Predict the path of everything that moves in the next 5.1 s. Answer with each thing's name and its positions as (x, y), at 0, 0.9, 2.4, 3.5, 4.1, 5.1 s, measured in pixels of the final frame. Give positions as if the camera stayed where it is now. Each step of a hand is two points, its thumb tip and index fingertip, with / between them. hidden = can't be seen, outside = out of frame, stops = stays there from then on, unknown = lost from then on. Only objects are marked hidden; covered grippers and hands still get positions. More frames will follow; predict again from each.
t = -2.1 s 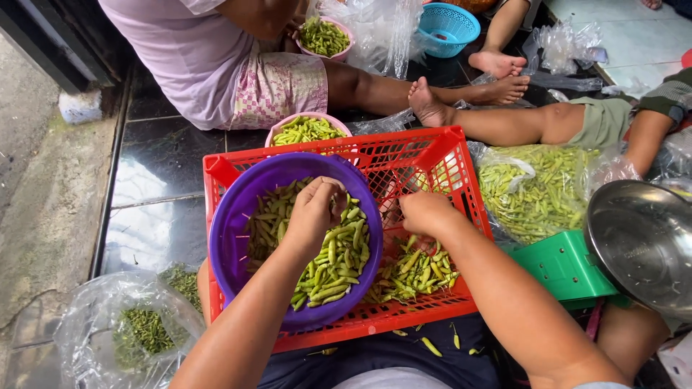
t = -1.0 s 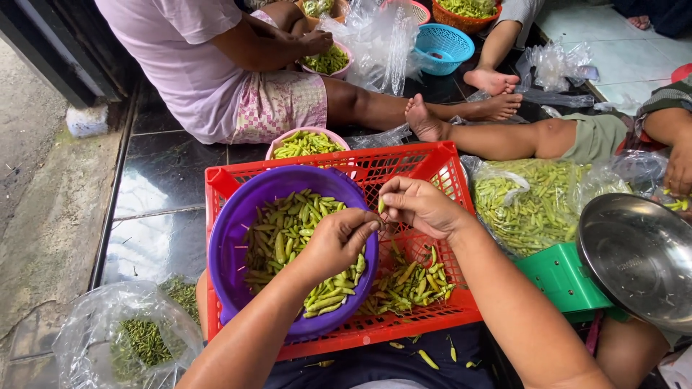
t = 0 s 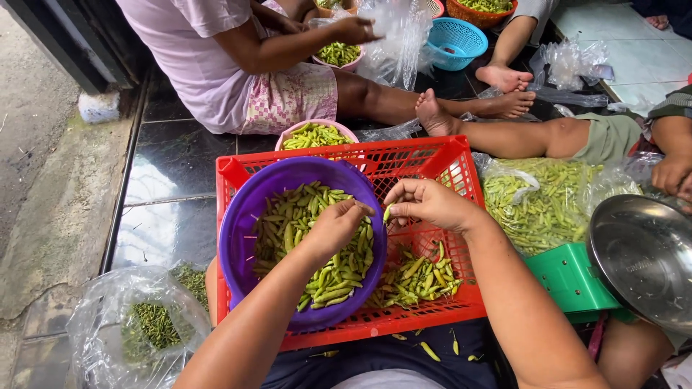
small green chili: hidden hidden hidden hidden (400, 228) (384, 192)
left hand: (362, 208)/(376, 214) (336, 187)/(341, 197) (384, 217)/(389, 228) (357, 195)/(361, 204) (394, 224)/(388, 234) (358, 202)/(356, 215)
right hand: (390, 213)/(383, 205) (365, 200)/(361, 195) (388, 207)/(385, 205) (420, 266)/(410, 251) (408, 221)/(407, 223) (385, 198)/(387, 191)

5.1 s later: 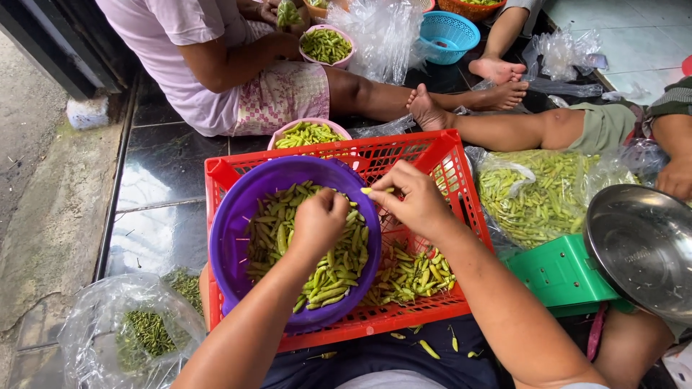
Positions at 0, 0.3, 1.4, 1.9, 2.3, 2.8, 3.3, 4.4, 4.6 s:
small green chili: hidden hidden (397, 222) (384, 203) (380, 200) (381, 203) (387, 191) hidden hidden
left hand: (345, 201)/(344, 214) (319, 175)/(329, 190) (375, 223)/(376, 222) (371, 214)/(369, 216) (366, 208)/(369, 210) (372, 209)/(375, 207) (368, 204)/(374, 212) (335, 184)/(339, 181) (333, 194)/(339, 189)
right hand: (372, 196)/(373, 189) (400, 247)/(403, 242) (404, 215)/(400, 218) (407, 216)/(393, 208) (386, 206)/(374, 192) (382, 202)/(374, 195) (391, 183)/(383, 179) (375, 206)/(369, 193) (395, 242)/(396, 242)

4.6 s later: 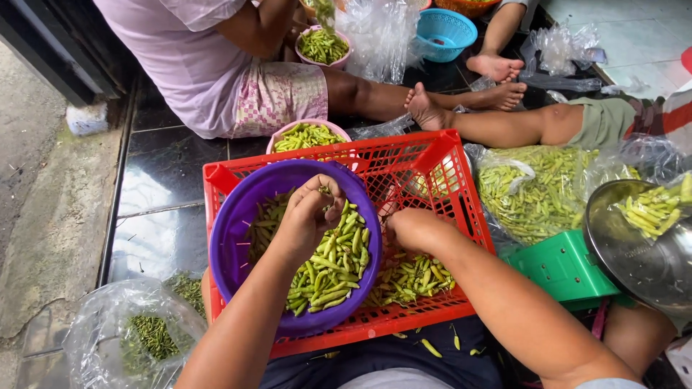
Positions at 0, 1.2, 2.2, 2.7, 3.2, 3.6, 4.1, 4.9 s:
left hand: (333, 198)/(338, 193) (359, 205)/(361, 207) (367, 160)/(369, 166) (376, 154)/(376, 165) (384, 197)/(373, 213) (383, 196)/(370, 209) (375, 183)/(379, 195) (362, 201)/(374, 200)
right hand: (396, 244)/(397, 243) (413, 257)/(413, 251) (413, 237)/(408, 232) (410, 253)/(411, 249) (392, 204)/(391, 201) (391, 198)/(387, 198) (394, 216)/(383, 209) (426, 232)/(422, 228)

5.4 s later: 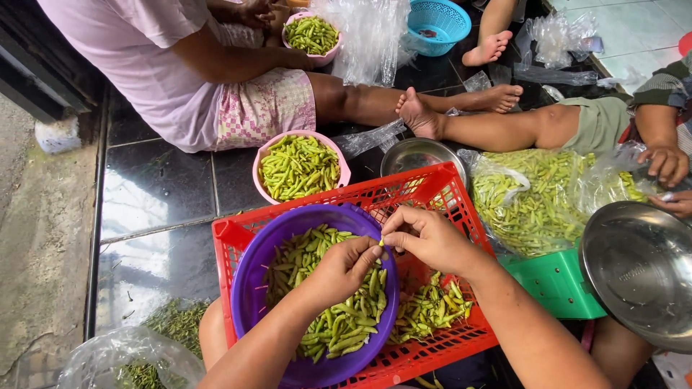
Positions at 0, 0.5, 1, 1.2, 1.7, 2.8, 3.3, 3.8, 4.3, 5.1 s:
small green chili: hidden hidden hidden (429, 271) (389, 249) hidden hidden hidden hidden hidden
left hand: (376, 248)/(380, 262) (351, 230)/(359, 250) (358, 234)/(367, 249) (359, 244)/(375, 247) (384, 256)/(386, 262) (355, 224)/(364, 235) (353, 229)/(362, 241) (356, 226)/(363, 239) (354, 225)/(360, 241) (360, 240)/(366, 247)
right hand: (385, 236)/(381, 235) (402, 237)/(398, 229) (430, 284)/(429, 266) (435, 277)/(432, 274) (397, 242)/(395, 247) (391, 237)/(385, 244) (418, 347)/(398, 328) (445, 293)/(443, 294) (427, 318)/(420, 326) (411, 265)/(406, 260)

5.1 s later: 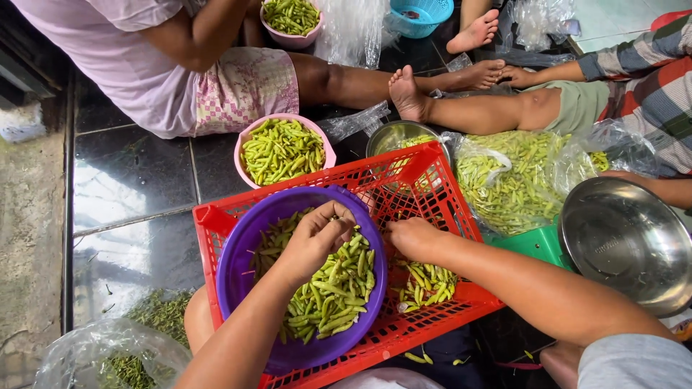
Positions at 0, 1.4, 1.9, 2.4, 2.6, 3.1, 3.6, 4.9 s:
left hand: (349, 221)/(355, 228) (325, 211)/(341, 223) (339, 218)/(353, 226) (340, 222)/(354, 226) (343, 224)/(358, 228) (370, 240)/(369, 248) (340, 216)/(348, 223) (359, 224)/(362, 236)
right hand: (400, 247)/(394, 243) (377, 211)/(372, 204) (412, 241)/(411, 242) (411, 241)/(411, 236) (414, 239)/(413, 244) (382, 238)/(378, 237) (374, 226)/(367, 221) (410, 250)/(406, 245)

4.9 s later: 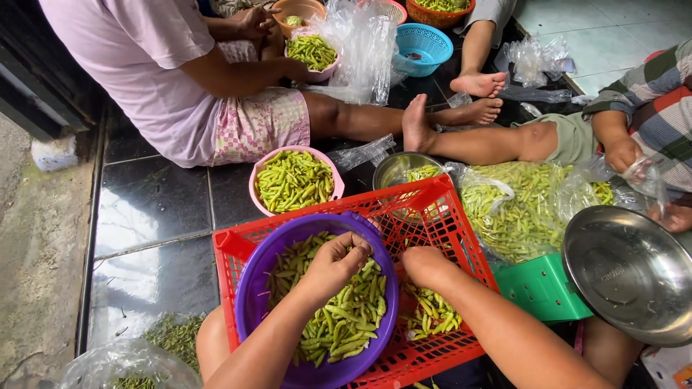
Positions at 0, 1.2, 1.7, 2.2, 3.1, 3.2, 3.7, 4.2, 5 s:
left hand: (366, 246)/(369, 257) (371, 255)/(366, 256) (377, 257)/(374, 267) (340, 243)/(344, 241) (373, 255)/(380, 275) (375, 257)/(381, 273) (340, 232)/(349, 242) (348, 241)/(353, 241) (364, 240)/(370, 244)
right hand: (416, 274)/(411, 269) (381, 261)/(375, 251) (386, 268)/(380, 260) (407, 262)/(408, 264) (384, 256)/(380, 252) (384, 255)/(381, 251) (388, 235)/(383, 229) (414, 268)/(414, 273) (388, 238)/(385, 238)

